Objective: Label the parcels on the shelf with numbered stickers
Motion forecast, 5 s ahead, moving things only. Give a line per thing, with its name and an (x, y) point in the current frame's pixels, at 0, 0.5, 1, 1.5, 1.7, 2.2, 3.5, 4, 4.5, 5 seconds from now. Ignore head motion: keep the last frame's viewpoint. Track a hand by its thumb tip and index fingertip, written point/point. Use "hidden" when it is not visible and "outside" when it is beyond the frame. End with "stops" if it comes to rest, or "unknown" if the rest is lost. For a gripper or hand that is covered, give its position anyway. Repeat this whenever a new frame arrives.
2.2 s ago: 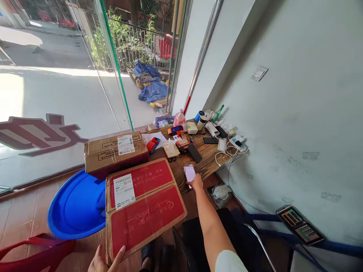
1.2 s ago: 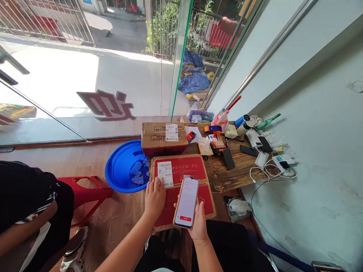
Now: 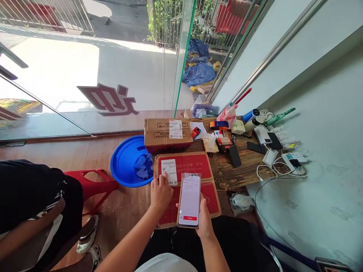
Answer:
smartphone: (189, 200) (190, 188) (189, 186) (189, 185) (189, 185) (188, 183) (190, 179) (192, 180) (189, 192) (189, 192)
left hand: (168, 187)/(166, 173) (169, 186)/(167, 173) (169, 186)/(166, 173) (169, 186)/(169, 172) (170, 186)/(169, 172) (170, 185)/(170, 172) (169, 176)/(171, 167) (172, 185)/(171, 173) (179, 174)/(182, 178) (178, 175)/(181, 177)
right hand: (204, 198)/(194, 187) (201, 182)/(191, 176) unknown

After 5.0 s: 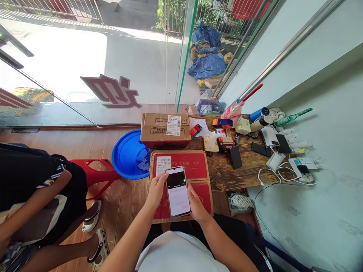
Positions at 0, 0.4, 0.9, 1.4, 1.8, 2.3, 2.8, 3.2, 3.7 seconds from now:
smartphone: (178, 192) (179, 192) (203, 189) (210, 189) (217, 189) (219, 194) stops
left hand: (168, 174)/(172, 176) (168, 172)/(174, 175) (173, 175)/(175, 170) (164, 184)/(156, 176) (220, 169)/(216, 166) (215, 215)/(209, 180) (214, 214)/(205, 178) (217, 219)/(207, 179) (216, 214)/(213, 184)
right hand: (188, 188)/(180, 179) (190, 188)/(181, 178) (216, 184)/(203, 177) unknown

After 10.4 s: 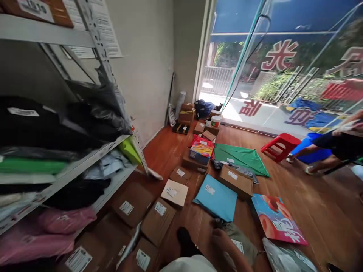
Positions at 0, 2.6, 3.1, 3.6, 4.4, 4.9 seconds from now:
white sticker numbered 1010: (35, 8) (35, 8) (35, 8) (32, 8) (36, 10) (53, 29)

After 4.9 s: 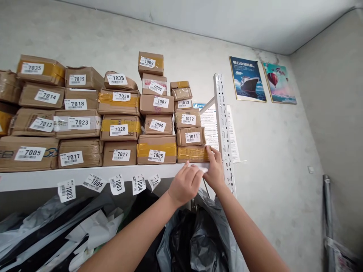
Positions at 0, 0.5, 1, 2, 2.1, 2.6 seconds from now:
white sticker numbered 1010: (199, 169) (188, 180) hidden hidden hidden hidden
left hand: (199, 177)/(204, 175) (186, 181)/(189, 175) (179, 176)/(183, 168) (153, 159)/(150, 153) (151, 154)/(150, 153) (154, 154)/(151, 150)
right hand: (198, 163)/(207, 146) (190, 182)/(192, 180) (186, 177)/(188, 179) (163, 160)/(166, 153) (161, 161)/(164, 153) (160, 161)/(163, 149)

